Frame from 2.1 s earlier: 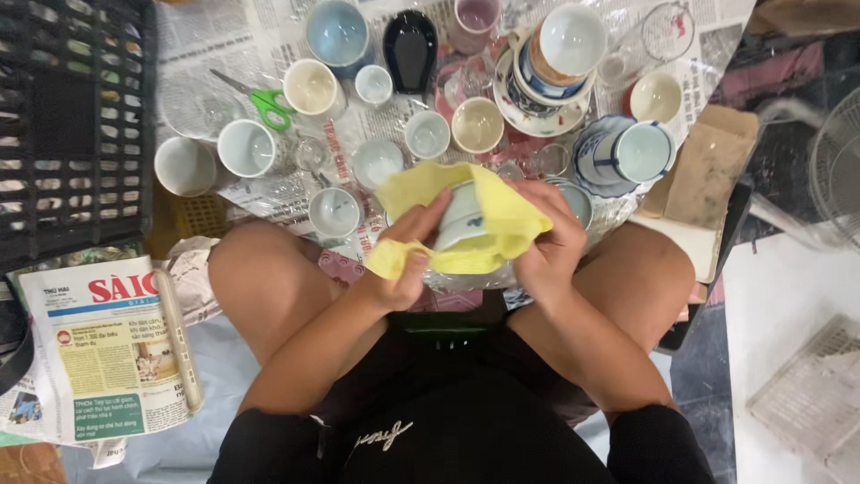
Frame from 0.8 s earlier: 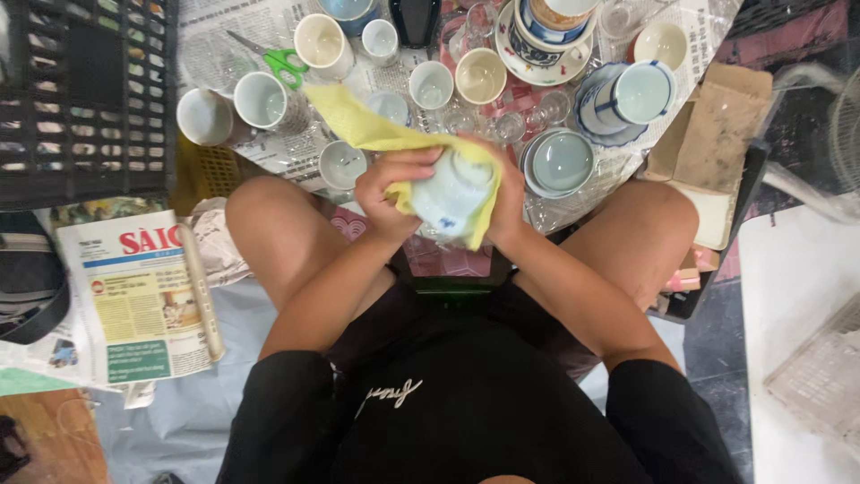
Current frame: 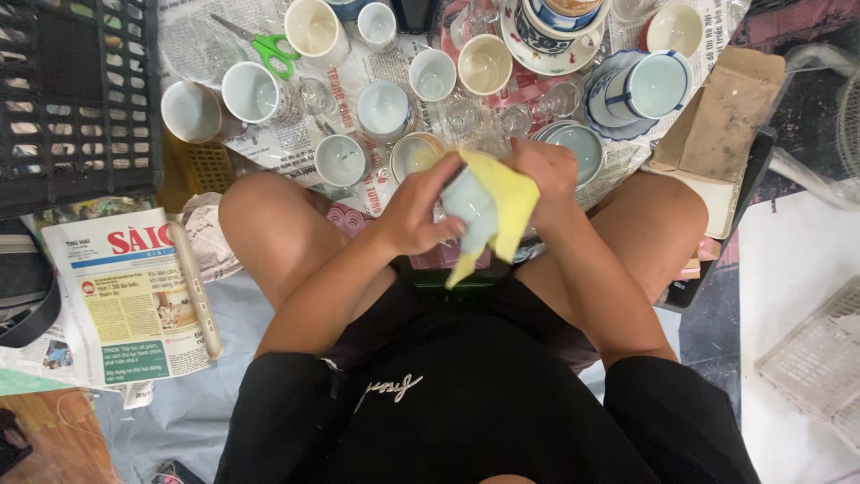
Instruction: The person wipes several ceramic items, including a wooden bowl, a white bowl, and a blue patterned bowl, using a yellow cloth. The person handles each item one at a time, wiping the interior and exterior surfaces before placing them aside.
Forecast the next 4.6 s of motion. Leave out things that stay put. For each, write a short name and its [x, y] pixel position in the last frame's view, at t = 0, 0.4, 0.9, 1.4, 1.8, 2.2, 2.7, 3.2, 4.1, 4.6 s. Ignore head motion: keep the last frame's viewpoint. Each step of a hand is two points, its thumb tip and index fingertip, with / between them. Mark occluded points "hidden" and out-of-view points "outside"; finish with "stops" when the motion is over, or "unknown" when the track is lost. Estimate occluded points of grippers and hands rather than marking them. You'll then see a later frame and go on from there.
pale blue patterned ceramic bowl: [469, 203] [474, 177] [446, 161] [447, 145] [455, 135] [455, 138] [456, 148] [448, 152] [465, 133] [450, 151]
yellow cloth: [500, 202] [497, 130] [471, 150] [502, 140] [431, 198] [426, 200] [424, 199] [417, 204] [430, 167] [423, 198]
left hand: [466, 230]/[476, 159] [472, 225]/[468, 137] [447, 197]/[448, 124] [433, 175]/[439, 113] [457, 160]/[456, 123] [470, 175]/[448, 112] [460, 199]/[436, 152] [430, 163]/[450, 145] [427, 157]/[435, 122] [425, 167]/[440, 161]
right hand: [490, 174]/[505, 158] [489, 144]/[554, 136] [473, 173]/[473, 156] [517, 164]/[510, 148] [464, 183]/[481, 161] [463, 182]/[460, 171] [473, 191]/[465, 175] [456, 203]/[468, 177] [480, 186]/[484, 165] [472, 202]/[478, 192]

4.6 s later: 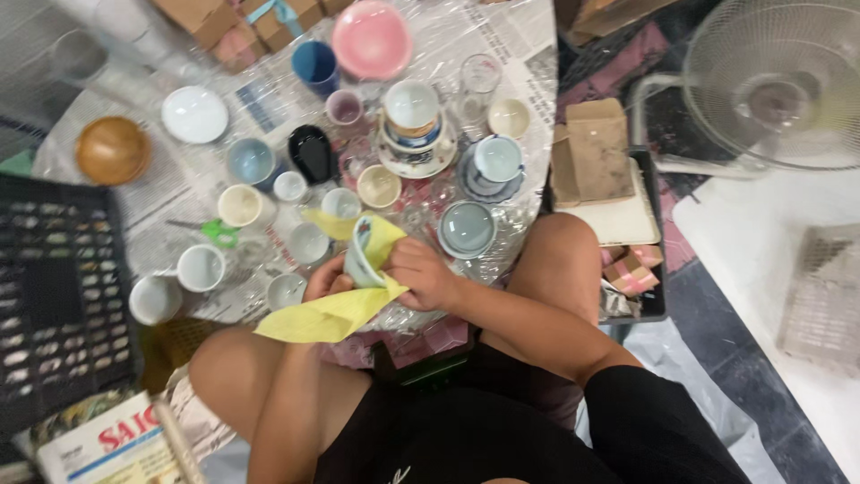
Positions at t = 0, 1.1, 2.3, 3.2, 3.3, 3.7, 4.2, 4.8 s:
pale blue patterned ceramic bowl: [361, 255] [352, 251] [352, 240] [338, 240] [338, 242] [355, 225] [351, 226] [351, 238]
yellow cloth: [341, 301] [332, 304] [344, 313] [334, 307] [339, 310] [343, 268] [329, 273] [335, 288]
left hand: [350, 275]/[366, 265] [335, 260]/[354, 233] [348, 268]/[337, 234] [348, 272]/[327, 225] [362, 277]/[324, 221] [370, 264]/[342, 239] [344, 255]/[348, 238] [368, 272]/[330, 222]
right hand: [385, 289]/[387, 280] [375, 291]/[372, 276] [374, 297]/[358, 263] [376, 269]/[360, 260] [377, 269]/[364, 256] [382, 246]/[373, 243] [370, 260]/[366, 250] [378, 259]/[374, 253]

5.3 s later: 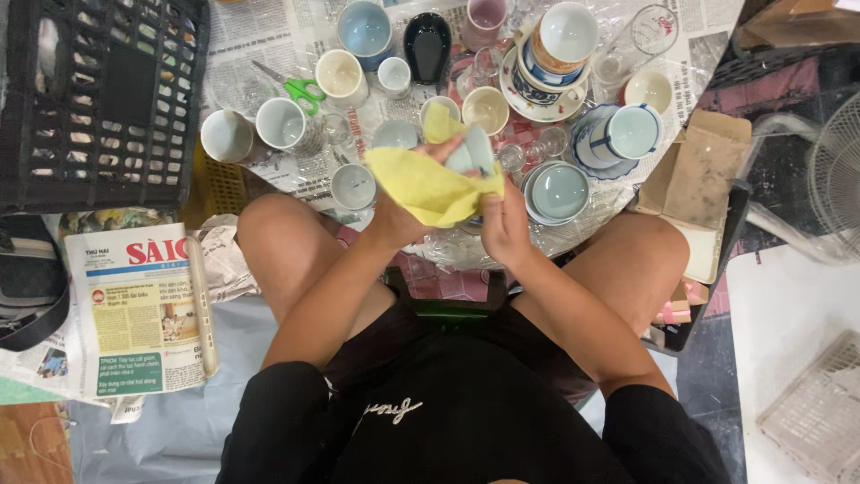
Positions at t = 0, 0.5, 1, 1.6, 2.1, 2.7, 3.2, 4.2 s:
pale blue patterned ceramic bowl: [470, 155] [454, 169] [484, 186] [472, 207] [438, 170] outside outside outside
yellow cloth: [434, 186] [424, 226] [512, 152] [485, 162] [461, 174] [416, 198] [417, 208] [432, 205]
left hand: [467, 202]/[475, 166] [427, 197]/[443, 141] [472, 231]/[459, 148] [471, 242]/[475, 161] [435, 202]/[436, 106] outside outside outside
right hand: [489, 191]/[473, 169] [480, 200]/[472, 181] [506, 170]/[473, 153] [497, 166]/[477, 149] [502, 162]/[470, 154] [469, 192]/[443, 187] [470, 199]/[442, 193] [483, 199]/[454, 191]

